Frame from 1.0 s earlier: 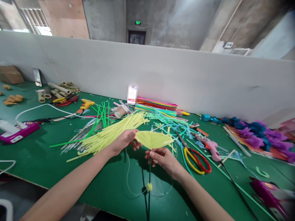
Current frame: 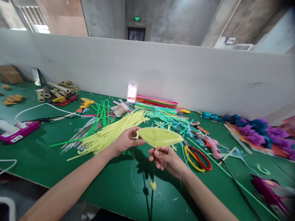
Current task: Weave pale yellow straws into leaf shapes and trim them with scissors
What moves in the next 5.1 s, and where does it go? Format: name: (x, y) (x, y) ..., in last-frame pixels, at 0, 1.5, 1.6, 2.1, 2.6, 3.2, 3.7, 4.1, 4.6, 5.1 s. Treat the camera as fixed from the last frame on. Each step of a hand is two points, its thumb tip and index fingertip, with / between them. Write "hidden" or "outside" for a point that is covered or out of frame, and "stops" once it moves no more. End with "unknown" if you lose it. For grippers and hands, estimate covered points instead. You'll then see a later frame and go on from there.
pale yellow woven leaf on a green stem: (158, 137) (159, 132) (157, 135) (151, 141) (149, 143) (144, 136) (143, 136) (141, 138) (141, 138) (153, 131)
left hand: (146, 143)/(145, 133) (155, 150)/(154, 153) (154, 146)/(152, 150) (154, 146)/(151, 151) (153, 147)/(151, 149) (146, 136)/(144, 140) (148, 137)/(145, 142) (150, 146)/(144, 154) (150, 144)/(141, 154) (150, 143)/(155, 144)
right hand: (154, 152)/(149, 153) (162, 143)/(166, 128) (160, 145)/(163, 129) (155, 151)/(155, 134) (152, 154)/(152, 136) (165, 139)/(164, 146) (161, 142)/(160, 148) (159, 143)/(159, 151) (158, 142)/(158, 149) (163, 139)/(158, 133)

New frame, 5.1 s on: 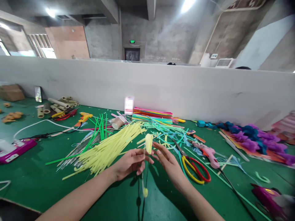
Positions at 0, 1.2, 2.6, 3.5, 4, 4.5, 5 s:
pale yellow woven leaf on a green stem: (148, 143) (139, 132) (148, 155) (143, 160) (141, 162) (136, 162) (137, 162)
left hand: (146, 155)/(151, 156) (138, 144)/(131, 148) (136, 145)/(136, 147) (143, 154)/(142, 154) (144, 158)/(144, 160) (140, 170)/(141, 163) (139, 173)/(141, 164)
right hand: (159, 150)/(153, 144) (165, 147)/(152, 148) (161, 150)/(160, 156) (156, 153)/(158, 162) (154, 153)/(156, 162) (157, 147)/(152, 160) (152, 154)/(150, 161)

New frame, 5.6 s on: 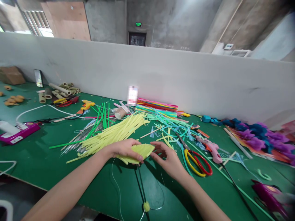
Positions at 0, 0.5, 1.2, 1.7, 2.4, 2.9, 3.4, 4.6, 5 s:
pale yellow woven leaf on a green stem: (138, 153) (141, 152) (139, 153) (139, 153) (139, 153) (132, 145) (132, 152) (130, 153) (129, 155)
scissors with red and yellow handles: (191, 156) (191, 156) (193, 155) (201, 143) (188, 146) (170, 157) (173, 154) (169, 152) (169, 153)
left hand: (144, 159)/(145, 154) (145, 154)/(145, 152) (144, 143)/(145, 147) (144, 141)/(145, 147) (144, 151)/(145, 150) (140, 147)/(139, 142) (140, 152)/(143, 144) (138, 154)/(144, 148) (139, 155)/(144, 148)
right hand: (152, 153)/(151, 144) (162, 148)/(157, 138) (196, 160)/(192, 147) (222, 148)/(192, 139) (191, 144)/(178, 141) (178, 161)/(165, 150) (173, 156)/(168, 145) (163, 151)/(168, 150) (162, 154)/(168, 153)

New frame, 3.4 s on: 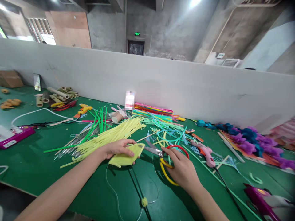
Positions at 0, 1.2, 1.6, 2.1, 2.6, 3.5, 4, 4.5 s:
pale yellow woven leaf on a green stem: (127, 156) (124, 156) (124, 158) (126, 159) (125, 162) (128, 165) stops
scissors with red and yellow handles: (167, 158) (163, 156) (163, 157) (167, 156) (166, 160) (172, 161) stops
left hand: (135, 156)/(138, 147) (133, 157)/(138, 151) (133, 158)/(139, 152) (134, 160)/(140, 155) (135, 162)/(140, 158) (141, 163)/(141, 160) stops
right hand: (167, 160)/(162, 149) (157, 155)/(162, 154) (156, 158)/(162, 157) (157, 164)/(167, 154) (160, 157)/(158, 153) (146, 151)/(149, 159) (145, 152)/(147, 159) (145, 153)/(146, 158)

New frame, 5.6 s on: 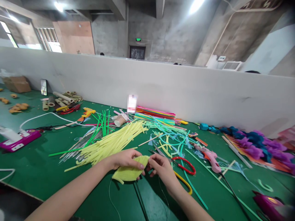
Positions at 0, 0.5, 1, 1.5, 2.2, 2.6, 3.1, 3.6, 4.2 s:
pale yellow woven leaf on a green stem: (130, 170) (131, 170) (130, 170) (132, 167) (124, 134) stops
scissors with red and yellow handles: (176, 166) (176, 166) (176, 166) (176, 166) (173, 166) (168, 164) (177, 150) (169, 154) (166, 156)
left hand: (145, 168)/(146, 166) (145, 168)/(146, 167) (145, 169)/(146, 167) (142, 171)/(143, 168) (124, 127)/(129, 126) stops
right hand: (147, 158)/(148, 162) (148, 157)/(151, 163) (148, 157)/(149, 163) (152, 154)/(150, 160) (177, 169)/(173, 159) (169, 168)/(165, 157) (182, 153)/(178, 142) (172, 163)/(168, 145) (166, 166)/(164, 147)

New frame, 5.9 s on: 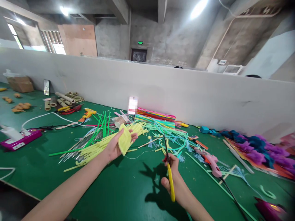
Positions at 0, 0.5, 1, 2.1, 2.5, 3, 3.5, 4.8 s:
pale yellow woven leaf on a green stem: (124, 140) (126, 141) (127, 143) (123, 138) (123, 137) (123, 137) (119, 136) (134, 143)
scissors with red and yellow handles: (169, 168) (154, 171) (146, 172) (141, 173) (138, 172) (139, 173) (159, 170) (180, 179)
left hand: (125, 130)/(132, 130) (126, 130)/(135, 132) (128, 131)/(136, 133) (120, 127)/(128, 126) (119, 127)/(126, 127) (120, 127)/(127, 127) (116, 125)/(125, 123) (146, 152)/(146, 151)
right hand: (158, 175)/(165, 156) (144, 185)/(153, 161) (135, 191)/(145, 164) (135, 173)/(142, 168) (135, 170)/(142, 170) (135, 169)/(142, 170) (153, 170)/(161, 168) (151, 159)/(150, 160)

